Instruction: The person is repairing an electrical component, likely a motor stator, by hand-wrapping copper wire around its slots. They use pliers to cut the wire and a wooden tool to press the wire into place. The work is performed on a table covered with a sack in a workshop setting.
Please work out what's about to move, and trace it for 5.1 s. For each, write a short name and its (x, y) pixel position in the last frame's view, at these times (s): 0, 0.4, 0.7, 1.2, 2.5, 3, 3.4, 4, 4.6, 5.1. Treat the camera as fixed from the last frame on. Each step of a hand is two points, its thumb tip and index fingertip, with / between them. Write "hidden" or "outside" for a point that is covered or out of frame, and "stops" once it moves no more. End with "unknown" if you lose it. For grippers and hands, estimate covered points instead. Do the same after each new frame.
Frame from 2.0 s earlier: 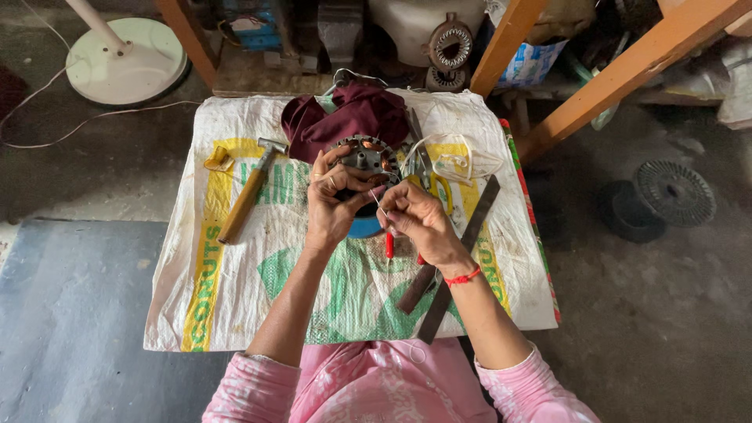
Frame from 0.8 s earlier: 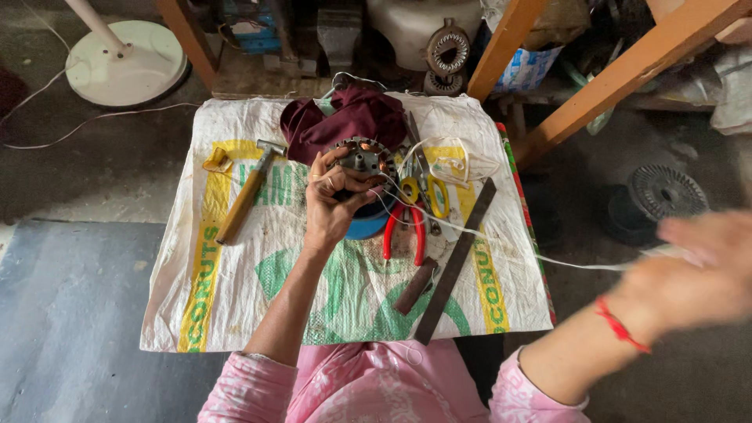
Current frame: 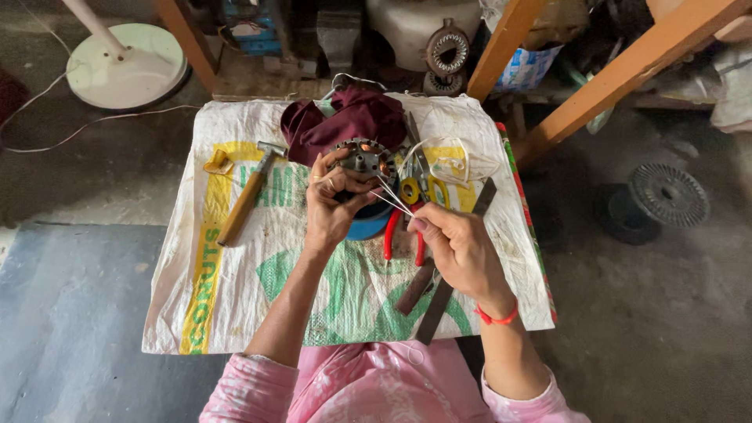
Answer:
white binding thread: (396, 200) (399, 198) (408, 202) (397, 194) (381, 189) (373, 181) (373, 183) (386, 185) (374, 174) (382, 194)
left hand: (378, 197)/(372, 190) (377, 198)/(370, 190) (377, 197)/(370, 190) (377, 197)/(369, 191) (377, 196)/(371, 189) (374, 190)/(354, 156) (374, 191)/(354, 156) (378, 192)/(364, 163) stops
right hand: (416, 219)/(415, 229) (435, 206)/(435, 215) (504, 241)/(489, 252) (429, 199)/(453, 182) (385, 201)/(387, 202) (355, 144)/(355, 159) (376, 156)/(374, 169) (410, 156)/(402, 168) (340, 128)/(346, 146) (396, 187)/(391, 202)

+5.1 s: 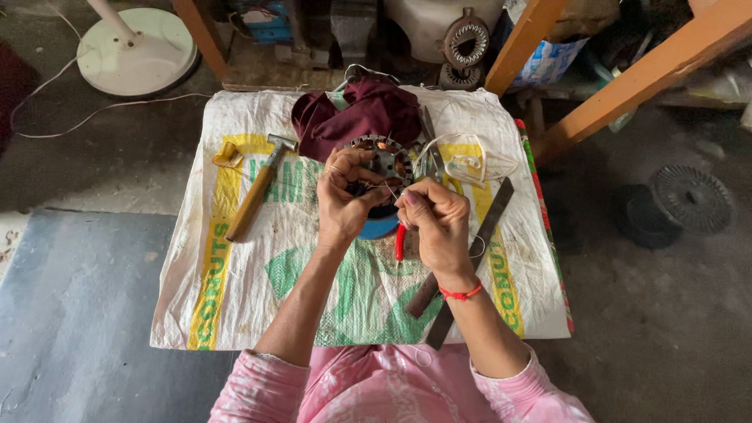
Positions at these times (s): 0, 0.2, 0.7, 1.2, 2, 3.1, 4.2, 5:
white binding thread: (392, 195) (396, 194) (395, 171) (394, 175) (352, 238) (372, 259) stops
left hand: (388, 192)/(374, 161) (387, 194)/(373, 160) (390, 193)/(379, 162) (392, 189)/(386, 179) stops
right hand: (408, 189)/(402, 203) (413, 179)/(407, 194) (385, 104)/(389, 124) (386, 119)/(384, 139) (308, 351)/(343, 331) (443, 238)/(446, 237) (448, 247)/(456, 247) (454, 256)/(462, 254)

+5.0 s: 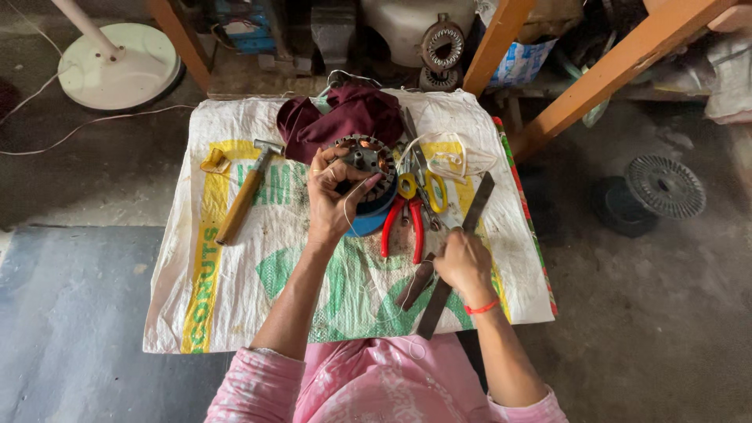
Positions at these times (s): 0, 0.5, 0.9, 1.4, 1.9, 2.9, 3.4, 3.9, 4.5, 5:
white binding thread: (367, 253) (370, 235) (367, 233) (380, 205) (382, 202) (381, 199) (381, 199) (395, 220) (406, 232) (409, 227)
right hand: (443, 247)/(451, 245) (412, 212)/(413, 210) (403, 211)/(405, 211) (401, 209)/(404, 208) (402, 211)/(404, 210) (399, 198)/(398, 199) (392, 191)/(395, 191) (379, 188)/(390, 182) (378, 195)/(371, 163) (384, 192)/(374, 166)

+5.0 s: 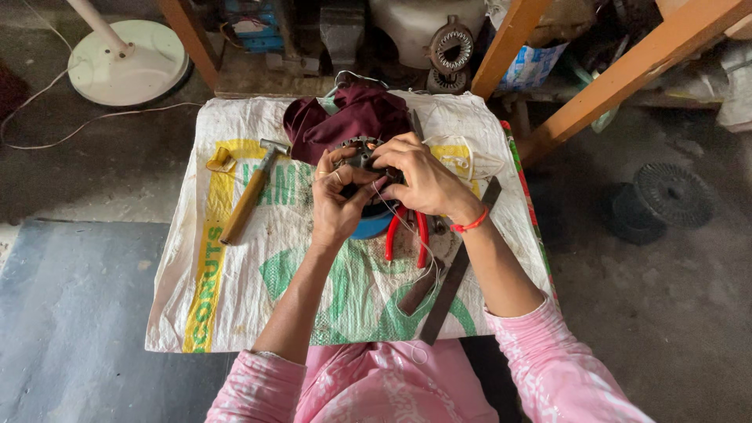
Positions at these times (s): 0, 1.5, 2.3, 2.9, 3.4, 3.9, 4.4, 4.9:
white binding thread: (411, 231) (399, 176) (376, 198) (374, 201) (378, 205) (389, 209) (439, 186) (523, 241)
right hand: (386, 195)/(377, 169) (437, 157)/(438, 158) (386, 208)/(387, 202) (377, 223)/(385, 221) (389, 217)/(392, 212) (406, 232)/(397, 219) (488, 211)/(484, 207) (744, 185)/(719, 184)

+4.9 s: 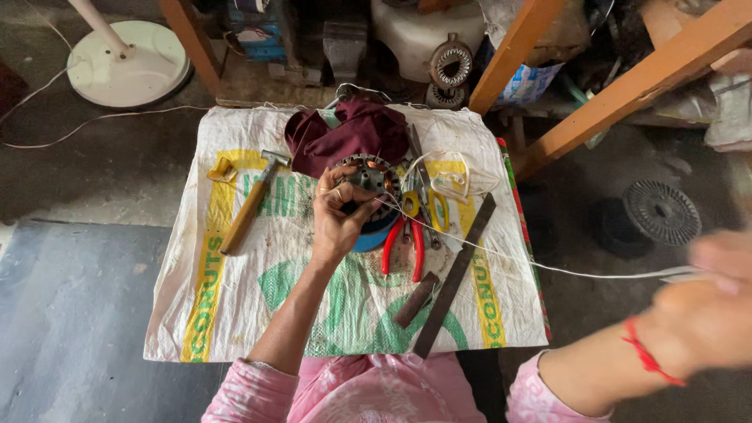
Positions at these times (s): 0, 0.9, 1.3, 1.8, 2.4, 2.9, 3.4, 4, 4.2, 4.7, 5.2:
white binding thread: (517, 260) (398, 212) (409, 196) (417, 207) (398, 215) (391, 205) (385, 197) stops
right hand: (727, 215)/(704, 213) (401, 238)/(407, 237) (432, 203)/(420, 210) (456, 204)/(444, 206) (388, 228)/(412, 184) (395, 215)/(393, 231) (391, 152)/(383, 172) (371, 165)/(375, 185) (383, 178)/(385, 201) (395, 155)/(395, 181) (377, 161)/(384, 186)

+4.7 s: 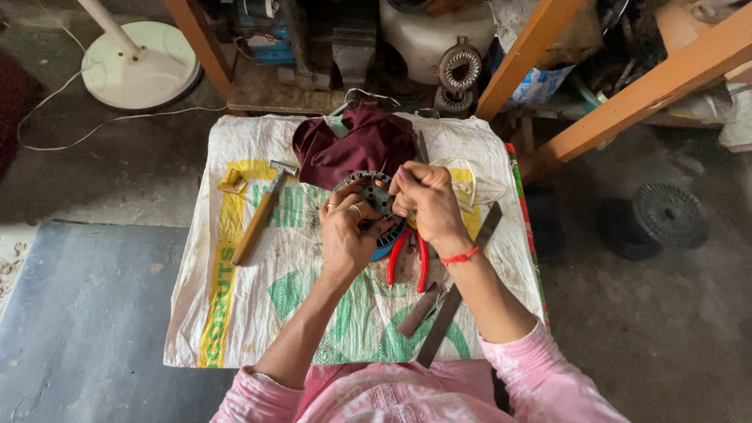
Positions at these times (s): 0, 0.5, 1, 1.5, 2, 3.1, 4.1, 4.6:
white binding thread: (390, 216) (389, 215) (395, 224) (396, 212) (395, 206) (400, 255) (439, 291) (440, 292)
right hand: (401, 170)/(401, 196) (383, 176)/(390, 201) (409, 214)/(402, 234) (407, 159)/(406, 184) (396, 144)/(400, 169) (380, 340)/(394, 307) (500, 220)/(505, 213) (461, 260)/(468, 257)

